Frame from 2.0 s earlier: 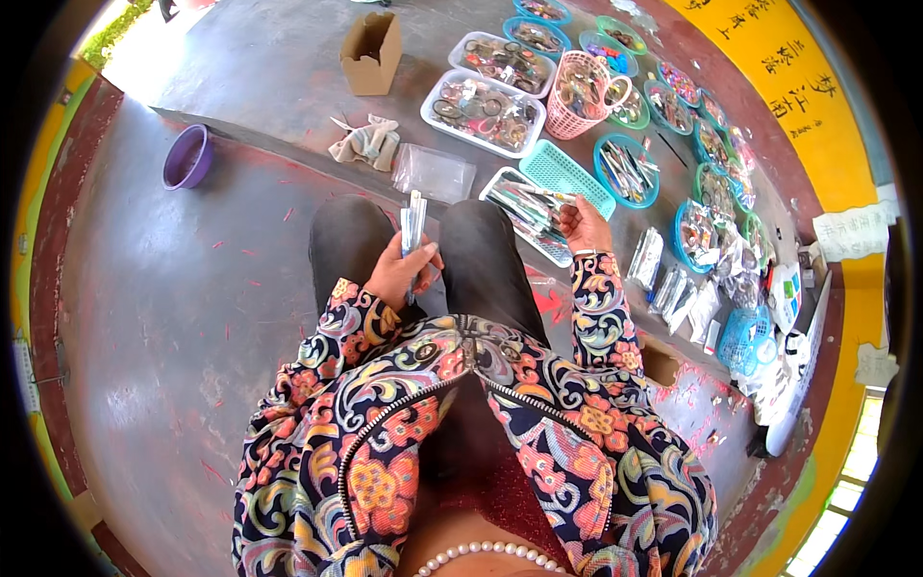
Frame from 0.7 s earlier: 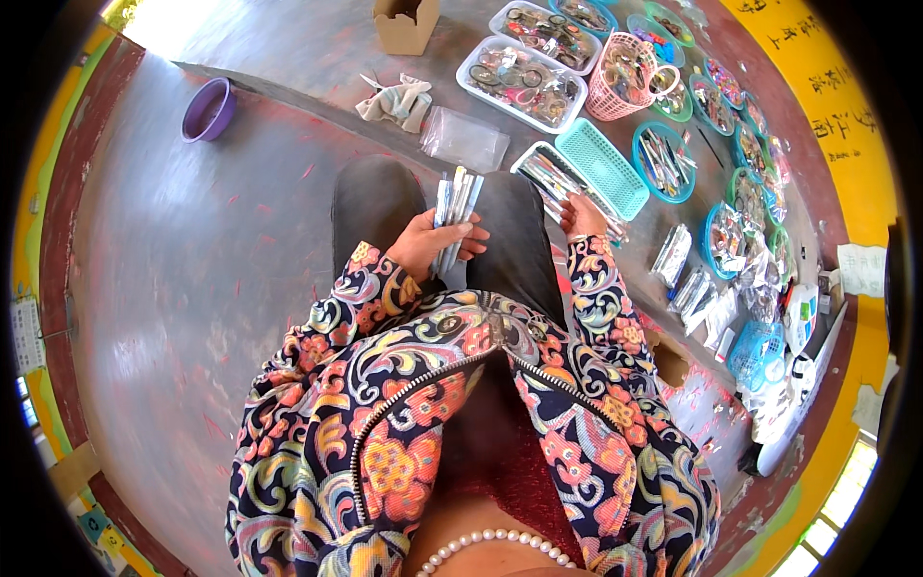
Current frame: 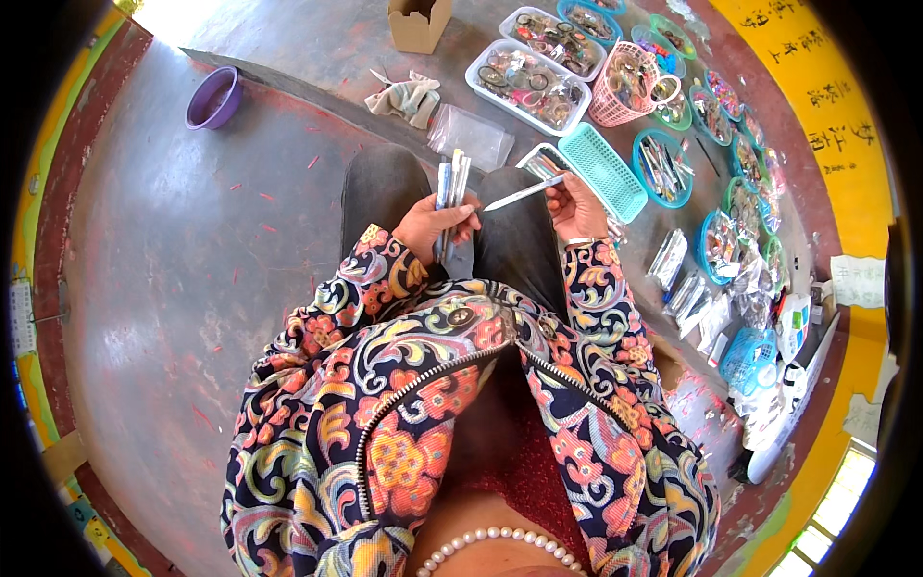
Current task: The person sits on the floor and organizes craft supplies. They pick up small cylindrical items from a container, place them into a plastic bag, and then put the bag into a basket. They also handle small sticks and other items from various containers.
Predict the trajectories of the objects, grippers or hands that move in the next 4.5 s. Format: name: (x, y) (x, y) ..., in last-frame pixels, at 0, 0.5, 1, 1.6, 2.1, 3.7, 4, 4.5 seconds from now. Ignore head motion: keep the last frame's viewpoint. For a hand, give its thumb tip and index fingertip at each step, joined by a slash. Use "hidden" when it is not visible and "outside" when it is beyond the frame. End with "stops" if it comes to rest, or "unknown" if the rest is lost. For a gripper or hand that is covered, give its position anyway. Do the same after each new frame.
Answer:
bunch of pens: (450, 199) (436, 189) (420, 186) (423, 187) (437, 194) (468, 202) (452, 196) (432, 186)
white and lavender pen: (525, 192) (497, 192) (493, 193) (500, 194) hidden hidden hidden hidden
slim grey pen: hidden hidden hidden hidden hidden (497, 214) (526, 196) (503, 198)
blue pen with white cap: hidden hidden hidden hidden hidden (462, 201) (445, 196) (429, 198)
left hand: (469, 208)/(475, 206) (464, 205)/(464, 194) (446, 192)/(449, 186) (445, 193)/(450, 187) (446, 191)/(461, 189) (478, 224)/(485, 219) (466, 205)/(476, 203) (456, 200)/(460, 191)
right hand: (569, 175)/(563, 174) (546, 186)/(540, 183) (551, 193)/(533, 192) (555, 201)/(544, 195) (625, 261)/(620, 262) (530, 191)/(523, 190) (578, 189)/(573, 192) (556, 199)/(550, 200)

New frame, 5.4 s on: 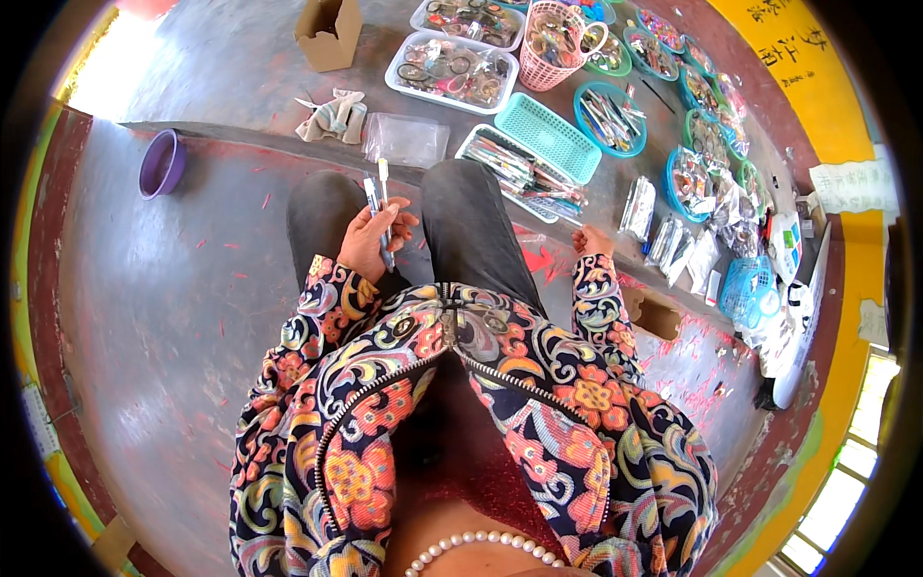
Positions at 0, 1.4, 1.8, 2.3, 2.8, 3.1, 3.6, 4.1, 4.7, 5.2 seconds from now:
white pen with green print: hidden (450, 196) (461, 189) (455, 190) (603, 188) (572, 199) hidden hidden hidden hidden
blue pen with white cap: (378, 221) (407, 216) (394, 212) (384, 210) (393, 216) (393, 216) (399, 216) (405, 213) (450, 188) (446, 188)
left hand: (391, 209)/(403, 205) (423, 230)/(426, 217) (412, 224)/(415, 207) (403, 212)/(402, 207) (397, 209)/(407, 205) (393, 211)/(408, 201) (399, 213)/(414, 202) (408, 220)/(422, 200) (416, 231)/(420, 196) (401, 210)/(407, 194)
right hand: (586, 224)/(582, 225) (481, 167)/(476, 172) (514, 164)/(506, 169) (509, 170)/(502, 172) (612, 190)/(609, 192) (593, 205)/(588, 208) (578, 199)/(574, 188) (540, 191)/(536, 188) (493, 169)/(482, 171) (493, 178)/(484, 170)

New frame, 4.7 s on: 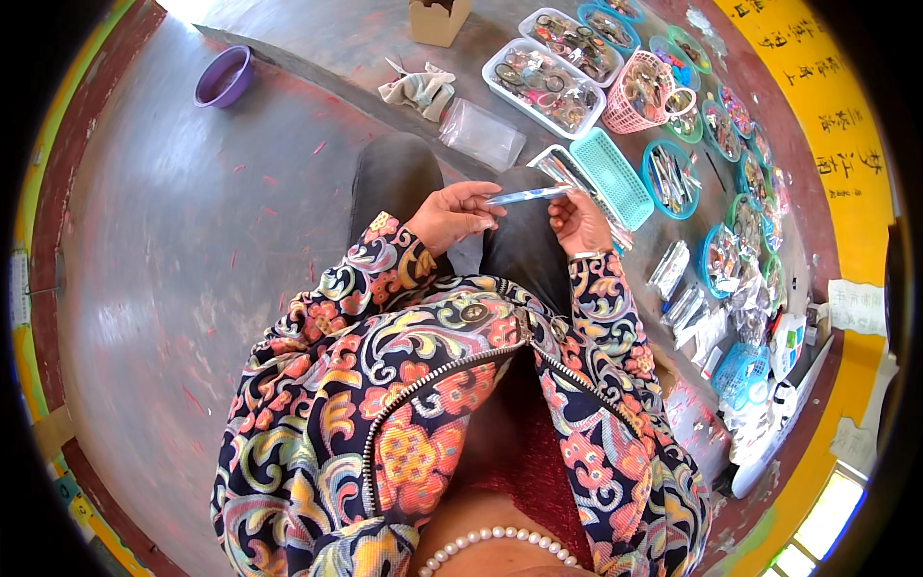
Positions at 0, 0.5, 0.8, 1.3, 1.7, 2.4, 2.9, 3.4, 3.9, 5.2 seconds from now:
blue pen with white cap: (526, 195) (523, 193) (525, 196) (630, 244) hidden hidden hidden hidden hidden hidden
left hand: (484, 223)/(497, 192) (476, 199)/(486, 186) (473, 194)/(483, 187) (468, 197)/(480, 197) (465, 198)/(476, 199) (465, 198)/(476, 201) (463, 201)/(473, 204) (465, 203)/(475, 206) stops
right hand: (569, 191)/(558, 188) (568, 199)/(560, 189) (567, 206)/(559, 194) (643, 259)/(640, 259) (614, 267)/(608, 267) (608, 260)/(606, 270) (600, 244)/(601, 239) (568, 210)/(572, 203) (577, 219)/(572, 212) (585, 221)/(584, 213)

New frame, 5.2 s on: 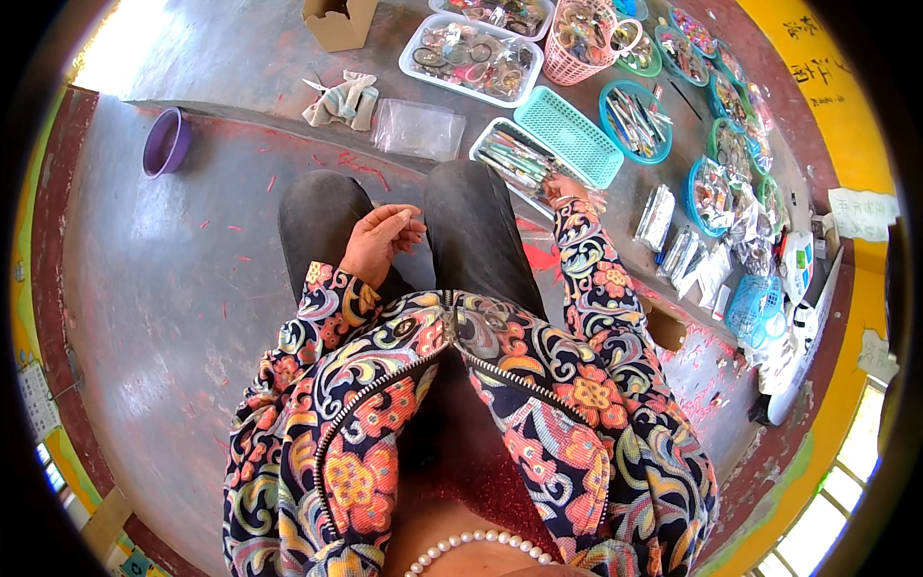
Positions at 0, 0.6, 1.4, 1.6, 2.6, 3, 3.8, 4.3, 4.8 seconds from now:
clear plastic bag of pens: (655, 216) (655, 216) (655, 216) (655, 216) (663, 212) (662, 214) (656, 228) (519, 191) (247, 287)
left hand: (401, 215)/(414, 213) (401, 215)/(414, 213) (402, 216)/(414, 215) (406, 215)/(418, 214) (398, 215)/(408, 219) (401, 218)/(410, 221) (403, 218)/(413, 219) (412, 206)/(428, 188) (335, 235)/(341, 186)
right hand: (548, 180)/(547, 171) (547, 174)/(546, 175) (552, 178)/(551, 167) (545, 179)/(545, 165) (638, 225)/(664, 232) (644, 237)/(669, 238) (641, 234)/(635, 233) (550, 229)/(514, 193) (379, 245)/(358, 214)

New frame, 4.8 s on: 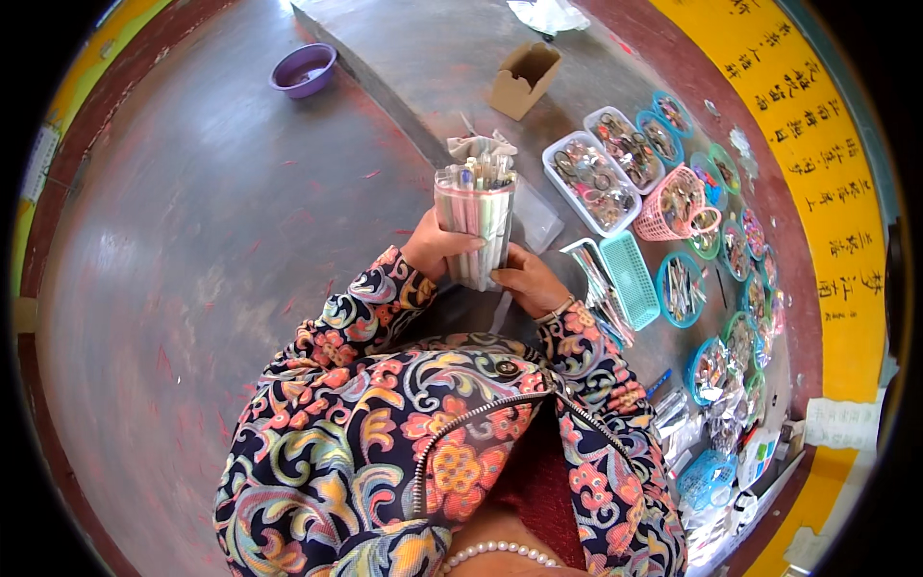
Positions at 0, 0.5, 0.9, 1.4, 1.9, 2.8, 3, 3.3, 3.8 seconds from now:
clear plastic bag of pens: (475, 225) (494, 262) (495, 258) (498, 275) (492, 286) (540, 298) (553, 294) (601, 282) (637, 268)
yellow pen: hidden hidden hidden hidden hidden (571, 274) (607, 268) (657, 259) (642, 299)
left hand: (476, 246)/(493, 212) (485, 306)/(493, 240) (493, 298)/(491, 228) (489, 306)/(494, 261) (483, 318)/(486, 238) (522, 313)/(535, 265) (524, 308)/(535, 263) (520, 304)/(533, 259) (532, 310)/(543, 263)
right hand: (497, 277)/(483, 243) (488, 299)/(495, 242) (488, 295)/(496, 250) (507, 314)/(522, 249) (494, 316)/(503, 256) (605, 270)/(607, 260) (680, 264)/(676, 254) (702, 284)/(697, 281) (658, 318)/(654, 314)

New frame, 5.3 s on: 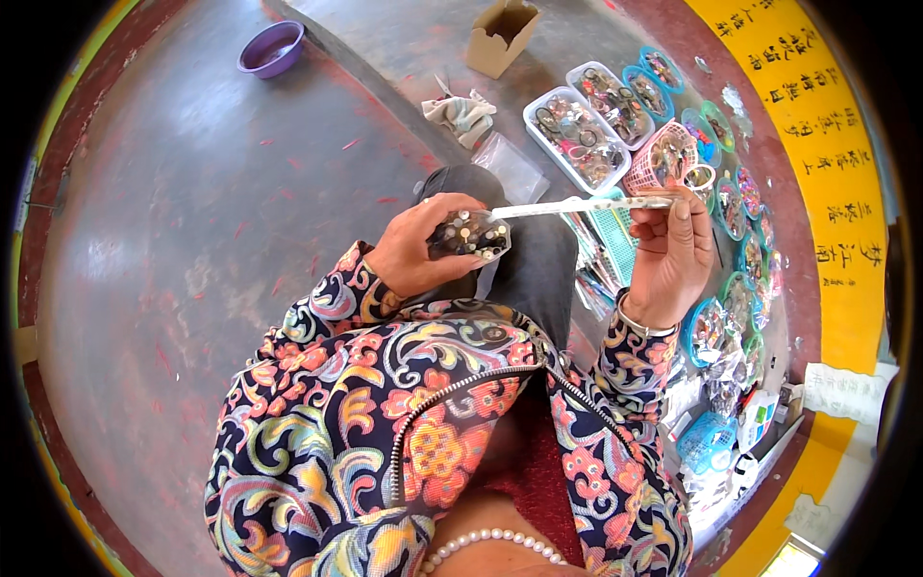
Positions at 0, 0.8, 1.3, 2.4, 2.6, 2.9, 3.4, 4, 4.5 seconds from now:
clear plastic bag of pens: (472, 237) (476, 231) (477, 231) (457, 230) (458, 224) (464, 222) (477, 223) (467, 218) (469, 218)
white patterned pen: (580, 206) (611, 165) (602, 273) hidden hidden hidden hidden hidden hidden
cream pen with clear cap: hidden hidden hidden hidden hidden hidden (525, 198) (589, 153) (616, 249)
left hand: (473, 262)/(479, 209) (474, 254)/(484, 205) (475, 255)/(485, 205) (467, 262)/(455, 183) (469, 248)/(457, 177) (480, 241)/(467, 174) (484, 248)/(474, 189) (472, 243)/(467, 190) (471, 243)/(467, 189)
right hand: (686, 206)/(673, 189) (666, 209)/(658, 204) (633, 275)/(629, 275) (496, 232)/(495, 209) (471, 242)/(473, 213) (471, 226)/(475, 206) (598, 186)/(597, 168) (660, 196)/(657, 183) (634, 281)/(629, 281)

